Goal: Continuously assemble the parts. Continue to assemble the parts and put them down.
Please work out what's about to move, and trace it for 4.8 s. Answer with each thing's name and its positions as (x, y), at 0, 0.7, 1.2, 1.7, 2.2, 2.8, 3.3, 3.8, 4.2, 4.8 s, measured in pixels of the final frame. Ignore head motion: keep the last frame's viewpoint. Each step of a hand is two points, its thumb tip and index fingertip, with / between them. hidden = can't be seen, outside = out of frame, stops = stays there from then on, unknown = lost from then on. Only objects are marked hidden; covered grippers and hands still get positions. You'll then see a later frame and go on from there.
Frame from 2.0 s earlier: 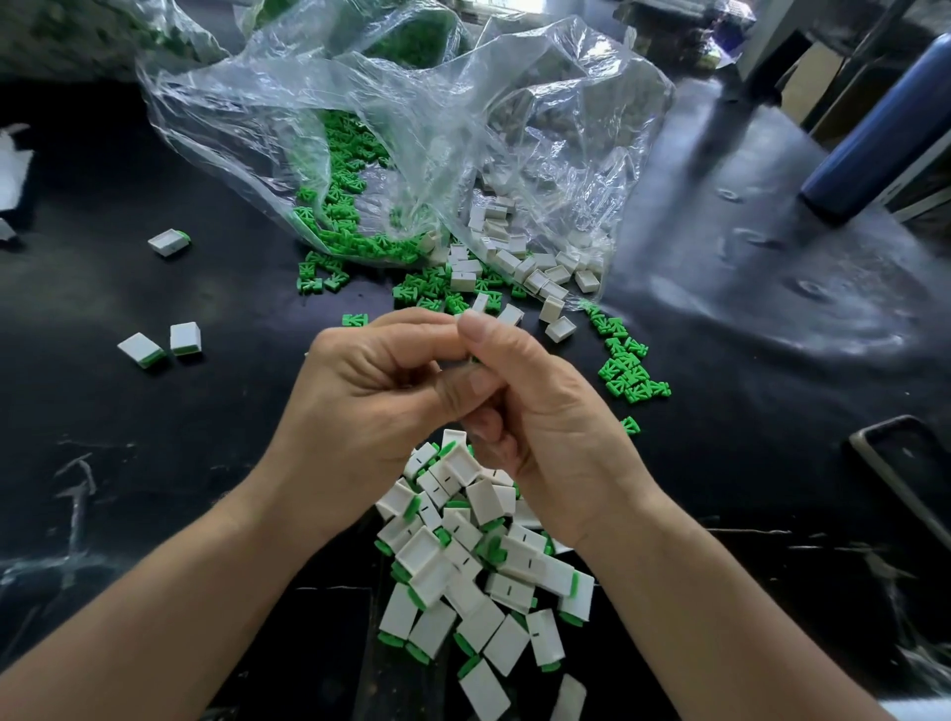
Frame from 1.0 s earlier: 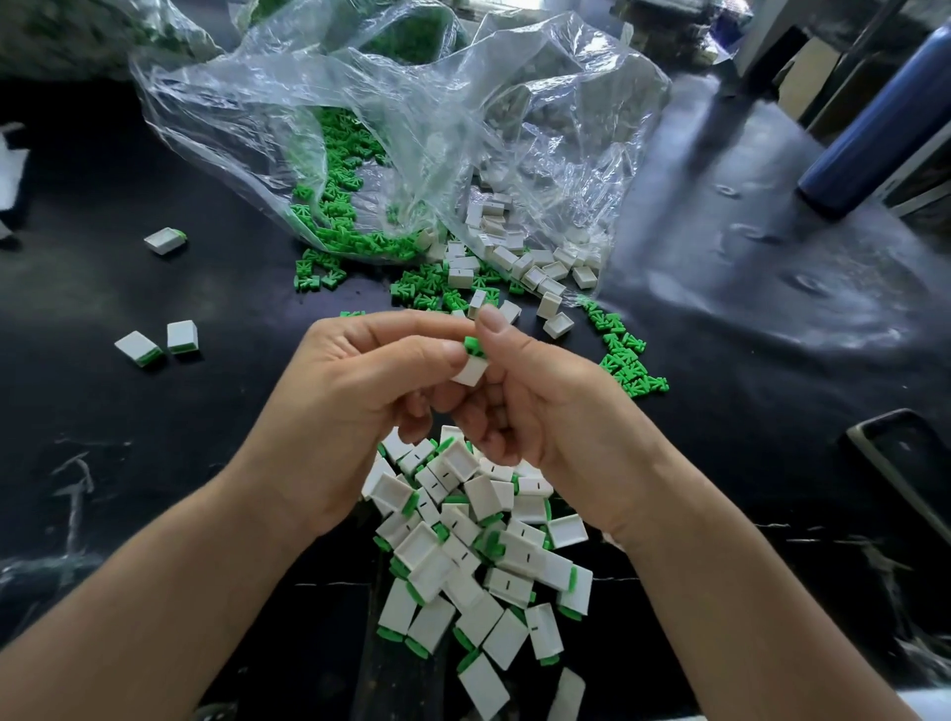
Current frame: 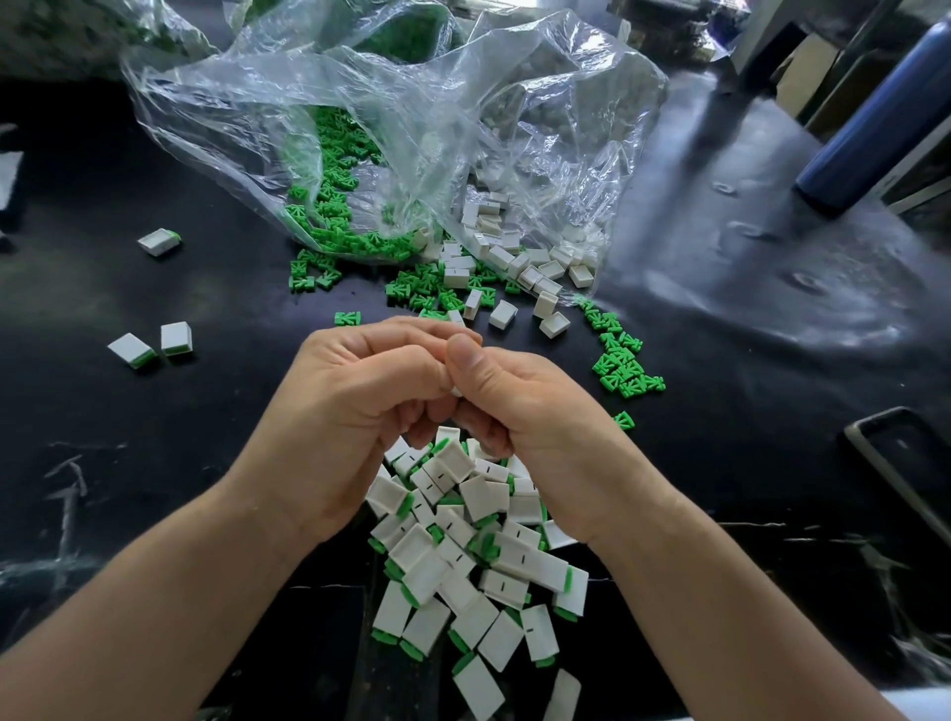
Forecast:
white plastic housing: (456, 391) (454, 392) (450, 375) (450, 473) (442, 492) stops
white plastic housing: (554, 324) (554, 324) (554, 324) (554, 324) (553, 329) (552, 333) (444, 339) (440, 336) (441, 340) (439, 344)
green plastic clip: hidden hidden hidden hidden hidden hidden hidden hidden (587, 343) (571, 312)
left hand: (456, 384)/(501, 387) (450, 391)/(495, 397) (457, 363)/(493, 346) (395, 306)/(435, 313) (401, 312)/(431, 317) (412, 321)/(448, 335) (457, 352)/(467, 348) (446, 341)/(454, 342) (449, 347)/(456, 345) (449, 347)/(462, 341)
right hand: (434, 341)/(407, 411) (427, 339)/(397, 407) (445, 324)/(444, 378) (409, 440)/(425, 450) (524, 326)/(524, 330) (537, 331)/(552, 292) (440, 366)/(453, 295) (598, 331)/(621, 302) (581, 344)/(575, 325) (562, 320)/(563, 292)

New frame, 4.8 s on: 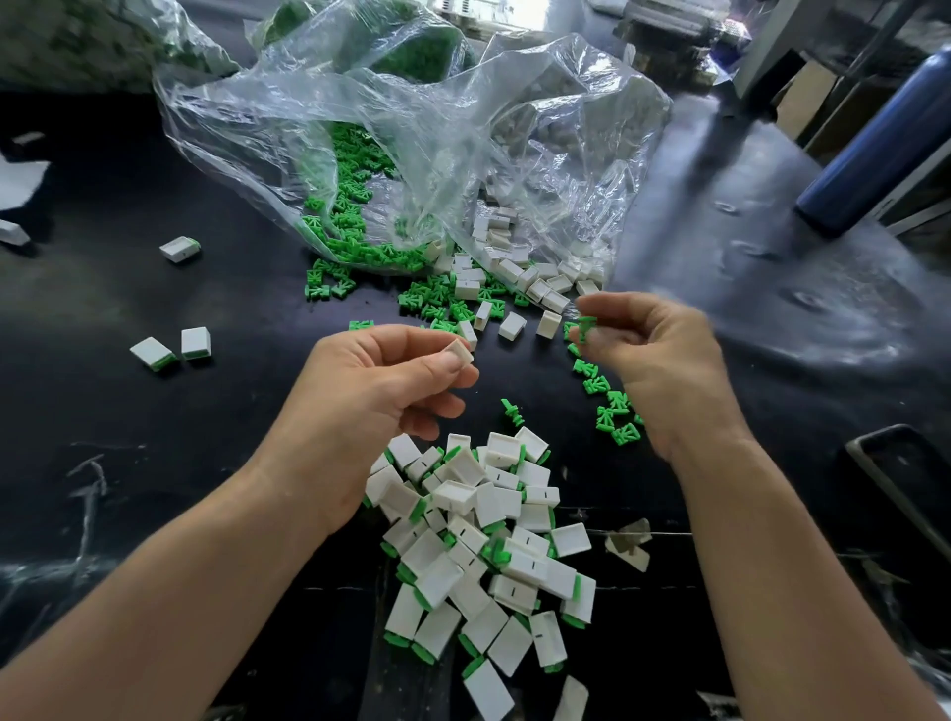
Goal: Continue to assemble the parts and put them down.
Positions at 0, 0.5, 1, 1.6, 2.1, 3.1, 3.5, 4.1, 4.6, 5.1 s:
white plastic housing: (458, 354) (470, 364) (474, 374) (479, 382) (460, 371) (461, 375) hidden hidden hidden hidden
green plastic clip: (580, 326) (522, 354) (489, 363) (489, 373) (476, 363) (482, 367) (490, 364) (498, 365) (487, 368) (481, 374)
left hand: (463, 356)/(476, 351) (478, 375)/(490, 364) (484, 388)/(487, 372) (495, 391)/(495, 380) (493, 385)/(502, 346) (510, 381)/(500, 363) (508, 384)/(510, 356) (515, 390)/(523, 337) (500, 391)/(512, 368) (512, 398)/(527, 359)
right hand: (571, 333)/(573, 305) (507, 345)/(505, 334) (487, 356)/(488, 348) (478, 367)/(491, 359) (470, 357)/(473, 349) (495, 354)/(477, 366) (493, 322)/(450, 424) (503, 328)/(465, 425) (496, 340)/(473, 420) (473, 339)/(417, 424)

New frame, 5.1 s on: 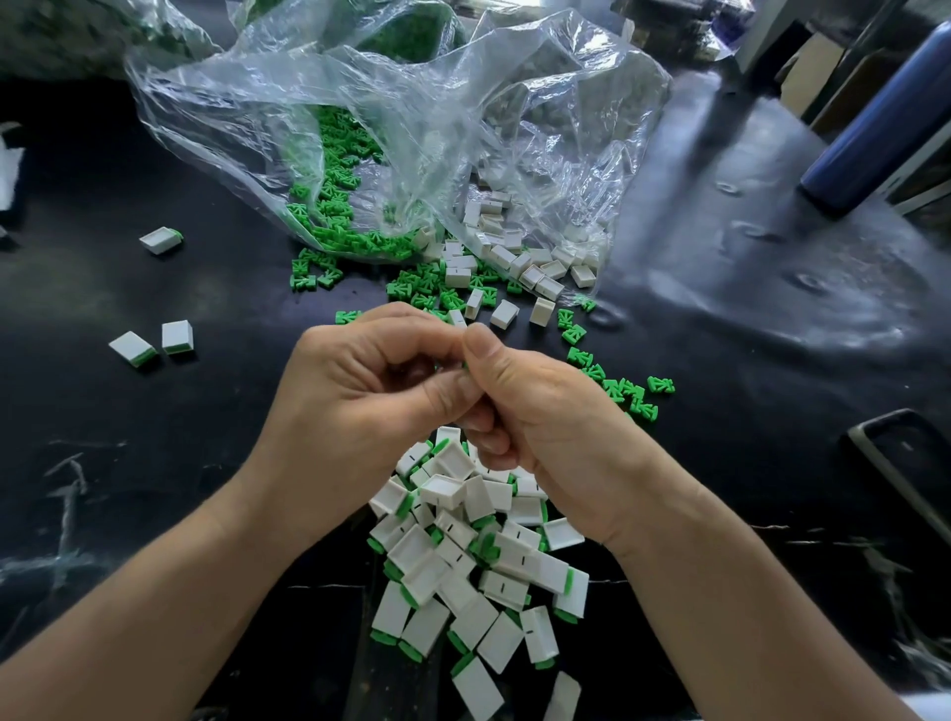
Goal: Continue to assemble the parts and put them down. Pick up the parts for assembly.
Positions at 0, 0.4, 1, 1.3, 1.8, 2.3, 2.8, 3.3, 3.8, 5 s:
white plastic housing: hidden hidden (465, 384) (466, 379) (467, 371) (468, 363) (457, 356) (437, 456) hidden hidden
green plastic clip: (465, 364) (477, 355) (465, 364) (467, 358) (470, 349) (473, 339) (461, 331) hidden hidden hidden
white plastic housing: (541, 312) (541, 312) (541, 312) (541, 312) (541, 312) (541, 312) (541, 312) (541, 312) (541, 312) (428, 349)
left hand: (497, 389)/(512, 348) (506, 385)/(507, 345) (459, 379)/(495, 372) (454, 382)/(494, 385) (470, 410)/(490, 386) (475, 367)/(496, 352) (450, 355)/(477, 346) (496, 391)/(485, 415) (448, 366)/(460, 375) (480, 360)/(473, 303)
right hand: (457, 328)/(401, 417) (465, 326)/(440, 398) (462, 336)/(442, 414) (443, 342)/(429, 418) (440, 340)/(444, 412) (465, 310)/(440, 410) (476, 315)/(457, 389) (490, 388)/(463, 386) (477, 394)/(457, 399) (452, 324)/(441, 355)

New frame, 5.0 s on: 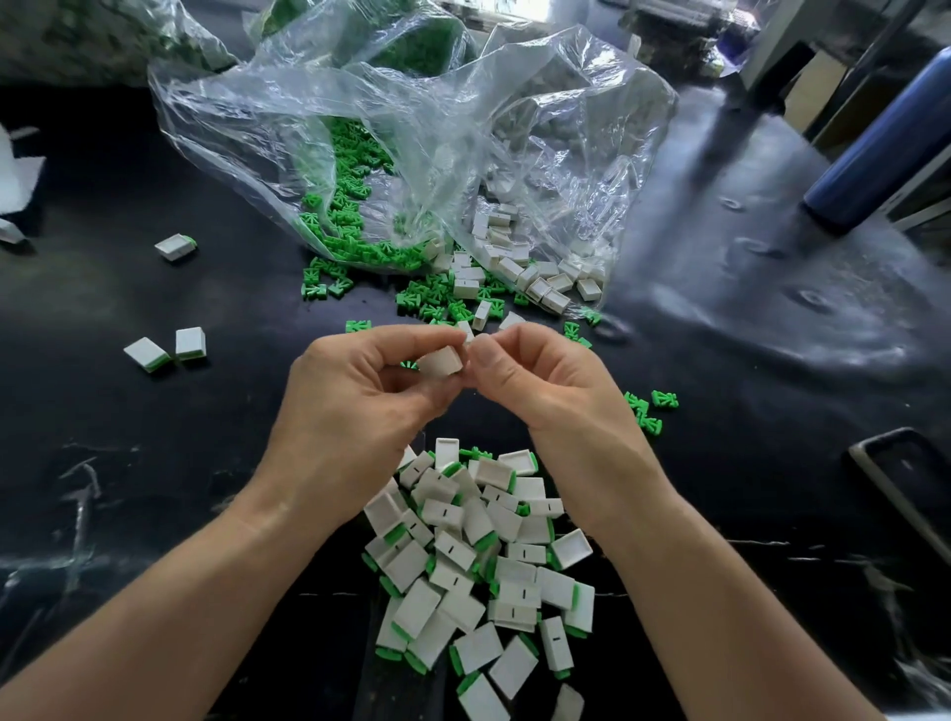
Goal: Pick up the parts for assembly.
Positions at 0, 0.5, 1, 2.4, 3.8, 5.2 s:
white plastic housing: (440, 363) (447, 372) (460, 375) (457, 374) (470, 392) hidden
green plastic clip: (580, 342) (578, 345) hidden (471, 364) (492, 388) (485, 380)
left hand: (490, 374)/(484, 318) (462, 383)/(476, 349) (478, 391)/(487, 371) (484, 389)/(487, 371) (500, 418)/(512, 380) (491, 412)/(495, 402)
right hand: (464, 338)/(452, 368) (560, 344)/(577, 327) (570, 289)/(561, 316) (474, 358)/(442, 345) (500, 353)/(464, 435) (488, 351)/(485, 421)

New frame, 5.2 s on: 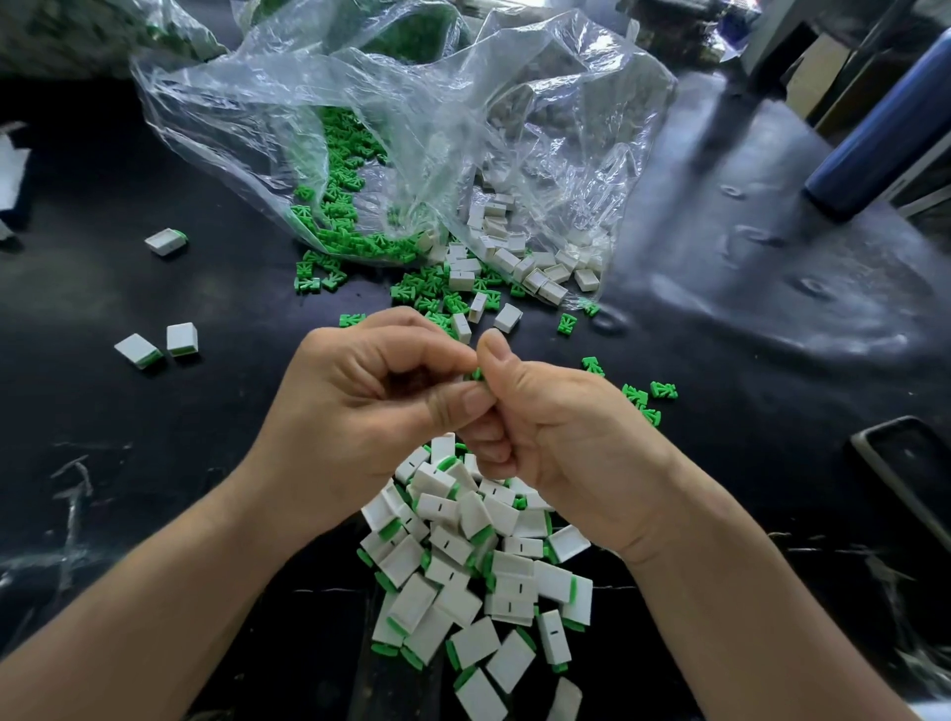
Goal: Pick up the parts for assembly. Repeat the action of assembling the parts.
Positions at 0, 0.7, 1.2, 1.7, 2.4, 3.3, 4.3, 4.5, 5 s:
white plastic housing: (507, 318) (507, 318) (507, 318) (507, 318) (507, 318) (507, 318) (507, 318) (502, 337) (449, 355)
right hand: (481, 343)/(478, 415) (460, 331)/(425, 404) (476, 335)/(414, 388) (451, 372)/(437, 432) (443, 361)/(401, 407) (465, 324)/(398, 397) (499, 342)/(497, 279) (506, 345)/(494, 304) (449, 370)/(458, 334)

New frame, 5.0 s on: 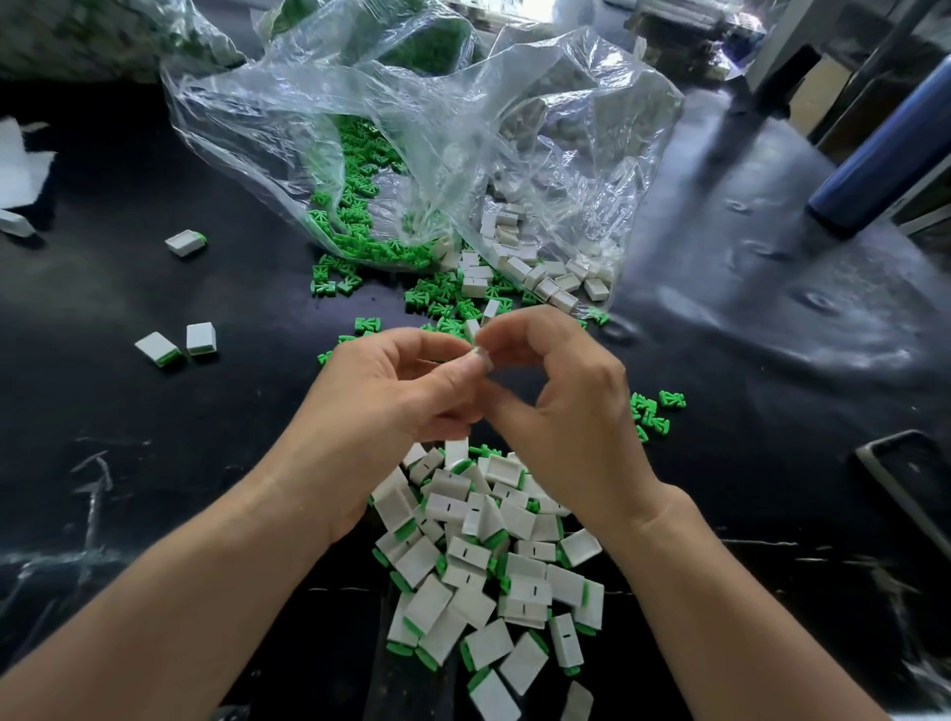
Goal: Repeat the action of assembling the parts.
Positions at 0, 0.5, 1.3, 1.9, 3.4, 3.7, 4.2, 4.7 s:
white plastic housing: (481, 357) (474, 369) (488, 373) (487, 376) (470, 362) (467, 363) (472, 377) (465, 377)
green plastic clip: hidden hidden (533, 340) (509, 360) (483, 358) (485, 360) (489, 374) (484, 370)
left hand: (493, 364)/(488, 357) (480, 370)/(486, 367) (489, 384)/(500, 375) (492, 384)/(497, 372) (492, 372)/(487, 357) (493, 379)/(492, 361) (493, 392)/(505, 377) (483, 387)/(496, 380)
right hand: (465, 374)/(475, 339) (588, 349)/(597, 337) (523, 358)/(524, 311) (502, 360)/(482, 344) (475, 365)/(477, 363) (484, 356)/(479, 356) (490, 372)/(482, 372) (481, 371)/(470, 357)

